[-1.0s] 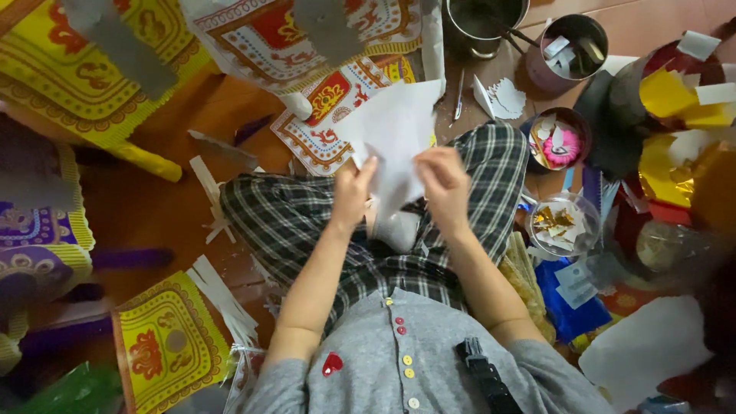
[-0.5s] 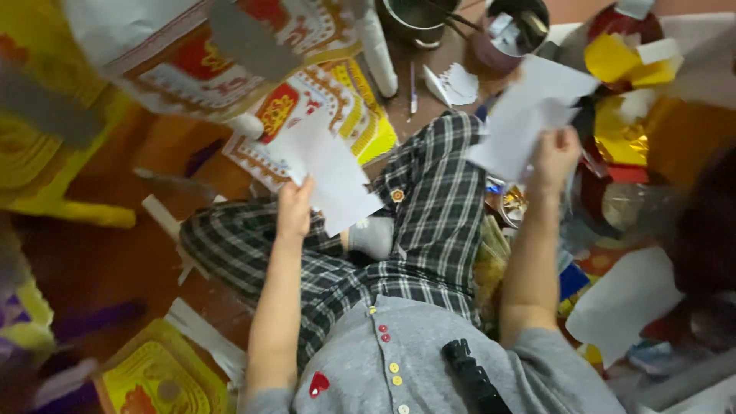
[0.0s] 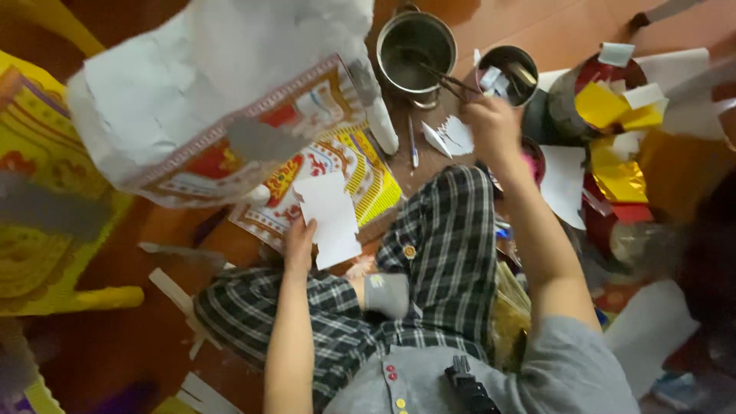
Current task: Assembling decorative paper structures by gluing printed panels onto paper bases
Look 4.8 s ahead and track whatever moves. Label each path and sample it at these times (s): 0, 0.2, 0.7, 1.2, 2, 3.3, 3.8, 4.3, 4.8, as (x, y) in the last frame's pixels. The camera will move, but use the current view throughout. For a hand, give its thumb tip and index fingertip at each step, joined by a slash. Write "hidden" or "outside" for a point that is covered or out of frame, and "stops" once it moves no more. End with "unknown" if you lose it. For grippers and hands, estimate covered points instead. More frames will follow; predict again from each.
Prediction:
small white paper cutout: (329, 219) (323, 213) (320, 209) (317, 204) (304, 197) (312, 186) (318, 189) (315, 185) (311, 183)
thin glue brush: (444, 82) (426, 62) (406, 90) (401, 124) (305, 191) (442, 102) (429, 110) (418, 118) (335, 184)
left hand: (316, 217)/(314, 210) (309, 211)/(308, 209) (302, 215)/(303, 214) (310, 216)/(306, 214) (313, 213)/(312, 209) (312, 198)/(318, 195) (315, 203)/(314, 211) (322, 206)/(313, 201) (318, 205)/(315, 201)
right hand: (472, 116)/(471, 109) (440, 80)/(438, 68) (416, 122)/(419, 100) (410, 133)/(405, 126) (334, 218)/(314, 203) (453, 132)/(451, 122) (420, 104)/(422, 96) (425, 145)/(423, 139) (361, 220)/(338, 199)

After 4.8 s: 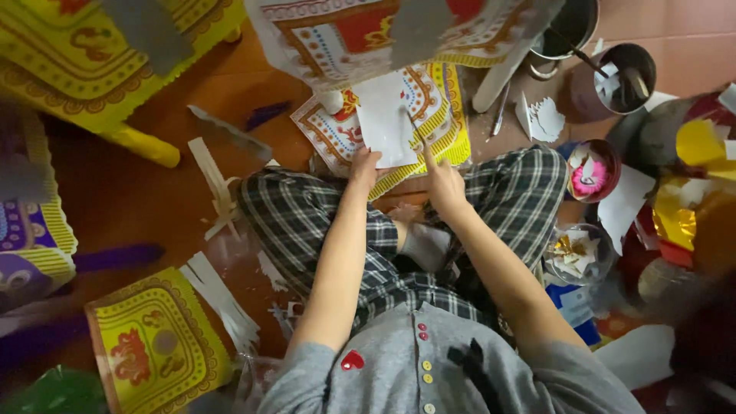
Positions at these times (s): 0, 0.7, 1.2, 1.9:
thin glue brush: (417, 131) (406, 110) (424, 166) hidden
right hand: (436, 176)/(422, 147) (425, 146)/(414, 122) (445, 200)/(433, 177) (521, 184)/(521, 161)

